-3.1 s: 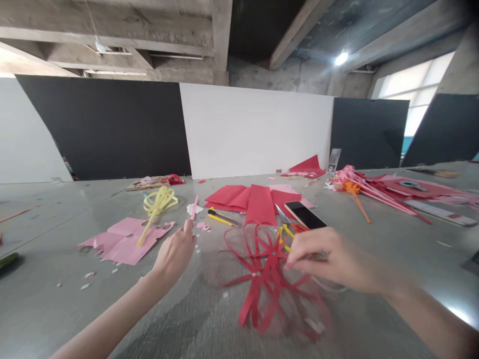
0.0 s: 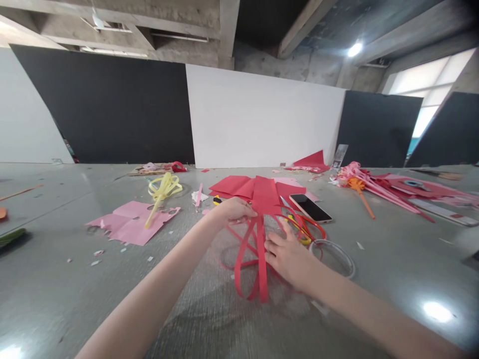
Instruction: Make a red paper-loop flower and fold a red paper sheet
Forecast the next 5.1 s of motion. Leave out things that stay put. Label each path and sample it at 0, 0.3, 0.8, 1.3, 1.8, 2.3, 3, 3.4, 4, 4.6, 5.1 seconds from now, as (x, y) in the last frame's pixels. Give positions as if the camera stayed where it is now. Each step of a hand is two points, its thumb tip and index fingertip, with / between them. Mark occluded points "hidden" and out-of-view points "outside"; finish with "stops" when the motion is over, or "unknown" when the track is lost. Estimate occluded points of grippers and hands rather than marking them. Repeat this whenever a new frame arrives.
red paper-loop flower: (257, 256) (256, 256) (256, 256) (253, 255) (259, 252) (258, 254) (260, 253) (258, 225) (238, 172) (276, 154) (280, 183)
left hand: (256, 215)/(252, 217) (256, 216)/(248, 218) (256, 216)/(250, 219) (256, 216)/(253, 218) (255, 207)/(252, 207) (254, 208)/(253, 207) (255, 208)/(252, 207) (242, 174)/(243, 176) (241, 118)/(243, 118) (251, 71)/(253, 76) unknown
right hand: (267, 258)/(269, 260) (266, 259)/(269, 260) (269, 258)/(269, 262) (271, 274)/(270, 273) (308, 230)/(302, 235) (293, 264)/(279, 269) (282, 270)/(274, 273) (299, 230)/(285, 233) (303, 220)/(297, 217) (273, 263)/(265, 223) unknown

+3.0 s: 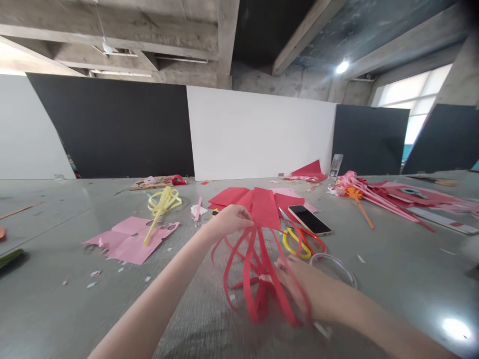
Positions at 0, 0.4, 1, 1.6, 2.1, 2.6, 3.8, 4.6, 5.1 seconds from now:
red paper-loop flower: (259, 271) (254, 244) (233, 194) (262, 183) (265, 213) (268, 243) (249, 245) (243, 236) (240, 235)
left hand: (253, 223)/(250, 223) (240, 191)/(241, 192) (237, 140)/(239, 140) (243, 106)/(245, 109) unknown
right hand: (282, 288)/(275, 291) (298, 246)/(284, 249) (302, 235)/(295, 232) (272, 282)/(264, 239) unknown

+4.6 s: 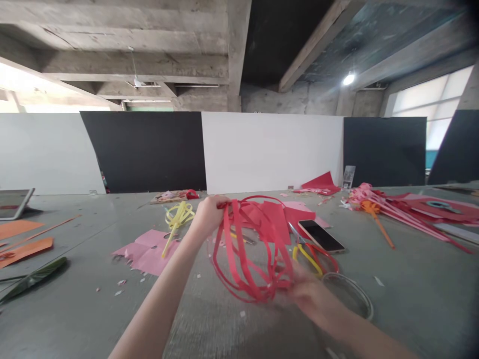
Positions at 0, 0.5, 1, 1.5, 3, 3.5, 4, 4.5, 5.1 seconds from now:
red paper-loop flower: (253, 250) (250, 249) (256, 259) (271, 263) (265, 263) (265, 262) (262, 259) (260, 247) (247, 258)
left hand: (228, 209)/(236, 206) (225, 211)/(234, 211) (234, 215)/(243, 221) (245, 215)/(249, 218) (247, 218)/(251, 217) (246, 217)/(254, 211) (244, 212)/(250, 209) (232, 203)/(238, 200) (218, 217)/(216, 213)
right hand: (290, 295)/(278, 261) (290, 293)/(279, 267) (290, 290)/(278, 269) (294, 268)/(285, 260) (291, 284)/(281, 269) (290, 280)/(282, 265) (289, 272)/(279, 266) (283, 289)/(281, 286) (283, 293)/(286, 293)

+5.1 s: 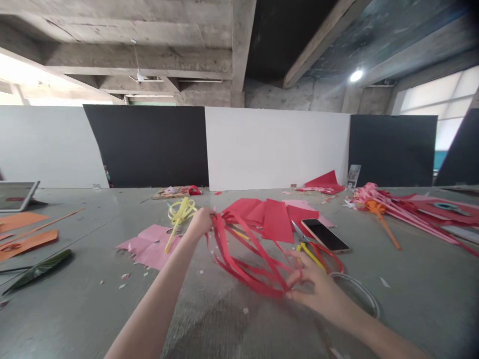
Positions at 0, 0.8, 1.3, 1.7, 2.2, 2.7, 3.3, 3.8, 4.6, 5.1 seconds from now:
red paper-loop flower: (251, 255) (258, 262) (257, 259) (258, 259) (256, 260) (249, 257) (249, 256) (265, 262) (267, 273) (258, 256)
smartphone: (326, 235) (326, 235) (326, 235) (326, 235) (326, 235) (323, 234) (323, 234) (324, 232) (324, 232) (320, 225)
left hand: (221, 213)/(219, 210) (236, 230)/(235, 233) unknown
right hand: (287, 292)/(290, 292) (288, 287)/(291, 291) (288, 287)/(290, 290) (292, 291)/(289, 296) (311, 275)/(302, 264) (334, 227)/(334, 224) (333, 237)/(342, 243) (307, 198)/(307, 201) (315, 193)/(311, 195) unknown

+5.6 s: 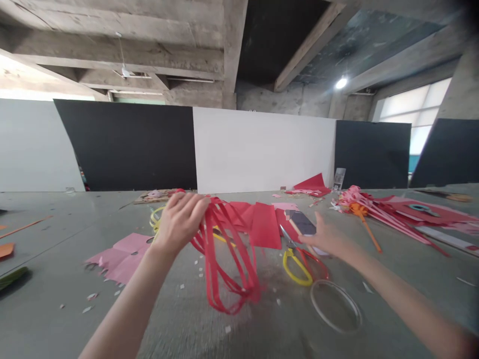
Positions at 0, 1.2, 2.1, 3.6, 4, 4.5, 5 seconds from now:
red paper-loop flower: (227, 255) (196, 241) stops
smartphone: (304, 227) (289, 329) stops
left hand: (203, 205)/(210, 208) (191, 198)/(193, 200) (188, 198)/(194, 200) (191, 198)/(198, 202) (194, 199)/(198, 201) stops
right hand: (300, 238)/(311, 216) (316, 318)/(303, 333) (303, 306)/(295, 297) (299, 299)/(291, 291) (297, 303)/(290, 295) (297, 304)/(290, 297) (300, 303)/(295, 302)

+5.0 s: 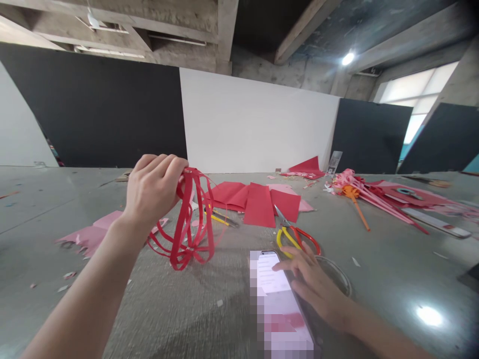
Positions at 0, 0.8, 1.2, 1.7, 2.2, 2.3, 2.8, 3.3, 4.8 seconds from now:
red paper-loop flower: (185, 219) (185, 219) (178, 218) (179, 218) (181, 219) (184, 220) (221, 252) (216, 252) (243, 231)
smartphone: (280, 301) (279, 302) (270, 295) (299, 222) (307, 217) (312, 219) (312, 219) (312, 219) hidden
left hand: (180, 171)/(186, 175) (180, 170)/(186, 173) (171, 169)/(181, 169) (171, 167)/(180, 169) (179, 170)/(185, 170) (186, 171)/(193, 173) (230, 204)/(233, 211) (228, 207)/(228, 216) (215, 195)/(220, 140)
right hand: (293, 278)/(287, 277) (277, 286)/(286, 259) (266, 303)/(272, 252) (291, 223)/(300, 207) (293, 204)/(305, 192) (289, 196)/(298, 186) (244, 197)/(238, 204) (246, 216)/(240, 202) (270, 166)/(262, 170)

